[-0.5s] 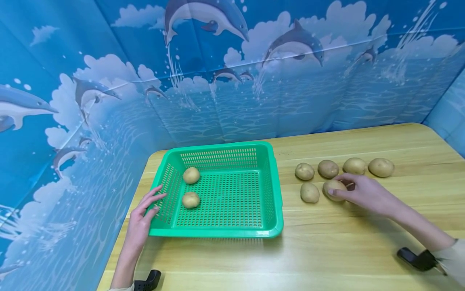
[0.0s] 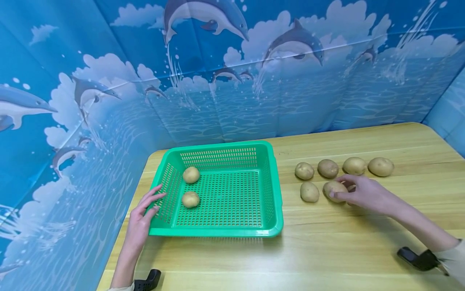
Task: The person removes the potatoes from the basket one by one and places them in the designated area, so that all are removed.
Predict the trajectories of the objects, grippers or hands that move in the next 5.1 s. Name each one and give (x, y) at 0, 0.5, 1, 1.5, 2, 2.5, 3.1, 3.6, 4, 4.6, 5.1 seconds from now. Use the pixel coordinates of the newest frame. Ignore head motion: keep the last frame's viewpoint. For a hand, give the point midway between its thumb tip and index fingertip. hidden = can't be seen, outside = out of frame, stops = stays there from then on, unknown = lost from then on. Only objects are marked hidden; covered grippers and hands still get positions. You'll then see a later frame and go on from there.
right hand: (339, 188) (340, 187) (344, 184) (329, 179) (302, 181) (283, 180) (258, 178) (237, 171) (215, 166) (197, 163) (191, 167)

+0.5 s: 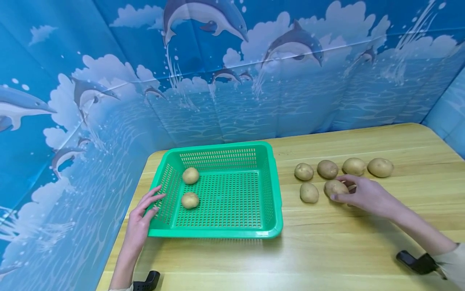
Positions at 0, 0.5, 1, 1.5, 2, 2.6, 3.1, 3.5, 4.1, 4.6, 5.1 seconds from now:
right hand: (340, 187) (343, 184) (329, 180) (302, 182) (282, 181) (258, 179) (236, 171) (214, 167) (196, 163) (191, 168) (194, 173)

